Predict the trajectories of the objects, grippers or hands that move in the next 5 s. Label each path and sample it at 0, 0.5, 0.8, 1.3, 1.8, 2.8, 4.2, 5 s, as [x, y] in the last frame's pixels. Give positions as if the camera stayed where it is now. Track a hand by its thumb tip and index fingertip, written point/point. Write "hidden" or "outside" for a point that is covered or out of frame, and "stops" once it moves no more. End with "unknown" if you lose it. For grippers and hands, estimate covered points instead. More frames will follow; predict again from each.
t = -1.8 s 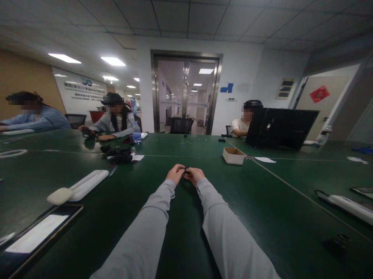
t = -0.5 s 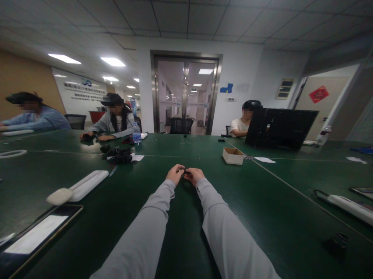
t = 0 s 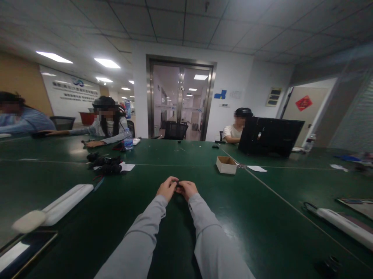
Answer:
left hand: [176, 183]/[178, 181] [175, 180]/[178, 178] [175, 179]/[177, 178] [173, 179]/[176, 179] [173, 179]/[176, 180] [176, 178]/[178, 179] [169, 180]/[171, 177] [174, 186]/[172, 185]
right hand: [178, 182]/[179, 183] [177, 180]/[178, 183] [177, 180]/[178, 183] [176, 180]/[178, 184] [175, 181]/[178, 185] [178, 179]/[178, 183] [172, 178]/[171, 183] [177, 183]/[178, 186]

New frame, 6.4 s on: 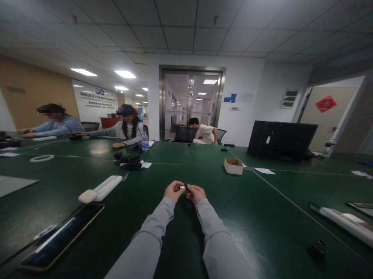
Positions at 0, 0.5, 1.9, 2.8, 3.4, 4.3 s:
left hand: [185, 189]/[183, 185] [183, 183]/[182, 192] [183, 185]/[182, 186] [182, 180]/[182, 188] stops

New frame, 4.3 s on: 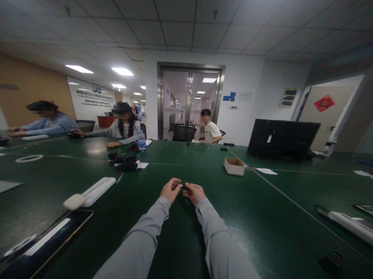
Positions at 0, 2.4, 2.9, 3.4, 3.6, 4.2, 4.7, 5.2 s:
left hand: [181, 185]/[180, 182] [189, 177]/[192, 173] [182, 179]/[185, 184] [183, 181]/[185, 181] stops

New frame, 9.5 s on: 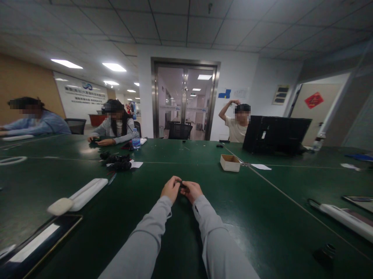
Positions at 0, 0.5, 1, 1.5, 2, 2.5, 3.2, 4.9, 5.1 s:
small black lens module: [326, 253] [326, 253] [326, 253] [326, 253] [326, 253] [326, 253] [326, 253] [277, 229] [234, 219]
right hand: [182, 181]/[183, 183] [182, 182]/[183, 183] [181, 182]/[182, 184] [181, 183]/[182, 184] [181, 183]/[182, 184] [181, 182]/[182, 183] [179, 182]/[178, 183] [271, 233]/[268, 229] [230, 221]/[228, 218]

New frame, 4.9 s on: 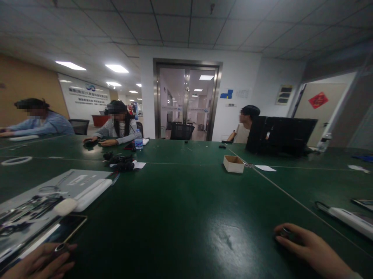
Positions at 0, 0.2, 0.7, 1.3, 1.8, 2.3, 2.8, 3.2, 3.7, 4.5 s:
small black lens module: [285, 233] [240, 222] [198, 187] [195, 182] [192, 182] [187, 184] [188, 182] [187, 183] [189, 185] [186, 184]
right hand: [278, 238]/[275, 233] [236, 225]/[233, 221] [194, 191]/[195, 188] [191, 183]/[191, 180] [190, 184]/[190, 179] [187, 180]/[188, 180] [189, 176]/[188, 179] [188, 179]/[189, 181] [189, 180]/[190, 181] [186, 184]/[187, 183]

